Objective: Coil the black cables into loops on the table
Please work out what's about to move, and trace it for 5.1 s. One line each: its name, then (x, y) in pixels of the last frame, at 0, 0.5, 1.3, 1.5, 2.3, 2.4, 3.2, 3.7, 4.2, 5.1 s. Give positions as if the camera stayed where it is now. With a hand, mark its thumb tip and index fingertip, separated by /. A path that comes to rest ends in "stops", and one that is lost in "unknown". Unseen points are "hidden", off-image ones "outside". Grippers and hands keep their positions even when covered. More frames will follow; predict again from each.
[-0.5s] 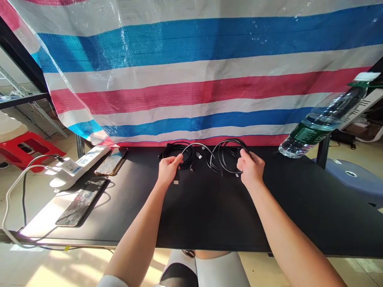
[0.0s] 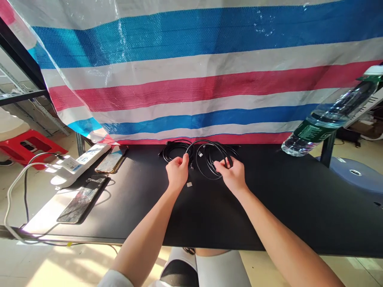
black cable: (209, 158) (205, 158) (173, 144) (174, 149) (178, 151) stops
black cable: (223, 158) (223, 158) (223, 158) (223, 158) (223, 158) (223, 158) (224, 158) (231, 154) (224, 159) (198, 182)
left hand: (188, 153)/(185, 168) (195, 154)/(190, 168) (164, 153)/(158, 147) (173, 159)/(167, 152) (183, 165)/(185, 157) (183, 165)/(184, 155) (180, 164)/(183, 162) (187, 161)/(181, 150) (197, 161)/(196, 164) (158, 140)/(164, 161)
right hand: (212, 161)/(228, 168) (213, 157)/(220, 170) unknown

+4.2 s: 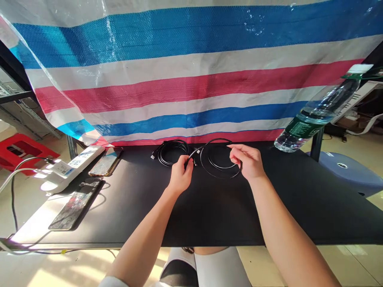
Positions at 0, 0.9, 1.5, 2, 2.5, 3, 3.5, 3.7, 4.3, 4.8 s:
black cable: (219, 158) (195, 181) (202, 145) (210, 156) (207, 154) (201, 160) (215, 161) (210, 163) (203, 165) (198, 163)
left hand: (193, 161)/(192, 164) (152, 141)/(159, 162) (114, 147)/(129, 163) (133, 142)/(142, 159) (155, 144)/(157, 154) (178, 154)/(175, 166) (182, 157)/(180, 171) (183, 157)/(181, 170) (191, 160)/(184, 174) (188, 159)/(183, 175)
right hand: (230, 149)/(226, 148) (212, 168)/(204, 168) (266, 149)/(273, 153) (265, 138)/(271, 149) (238, 148)/(246, 152) (211, 158)/(227, 160) (234, 140)/(230, 154) (218, 154)/(224, 163) (208, 161)/(220, 171) (205, 163)/(210, 169)

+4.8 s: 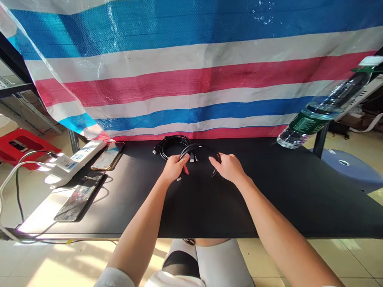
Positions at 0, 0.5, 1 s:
black cable: (200, 158) (174, 146) (174, 148)
left hand: (190, 153)/(185, 169) (164, 146)/(160, 144) (171, 156)/(163, 148)
right hand: (207, 157)/(212, 164) (187, 144)/(190, 149) (185, 141)/(188, 140)

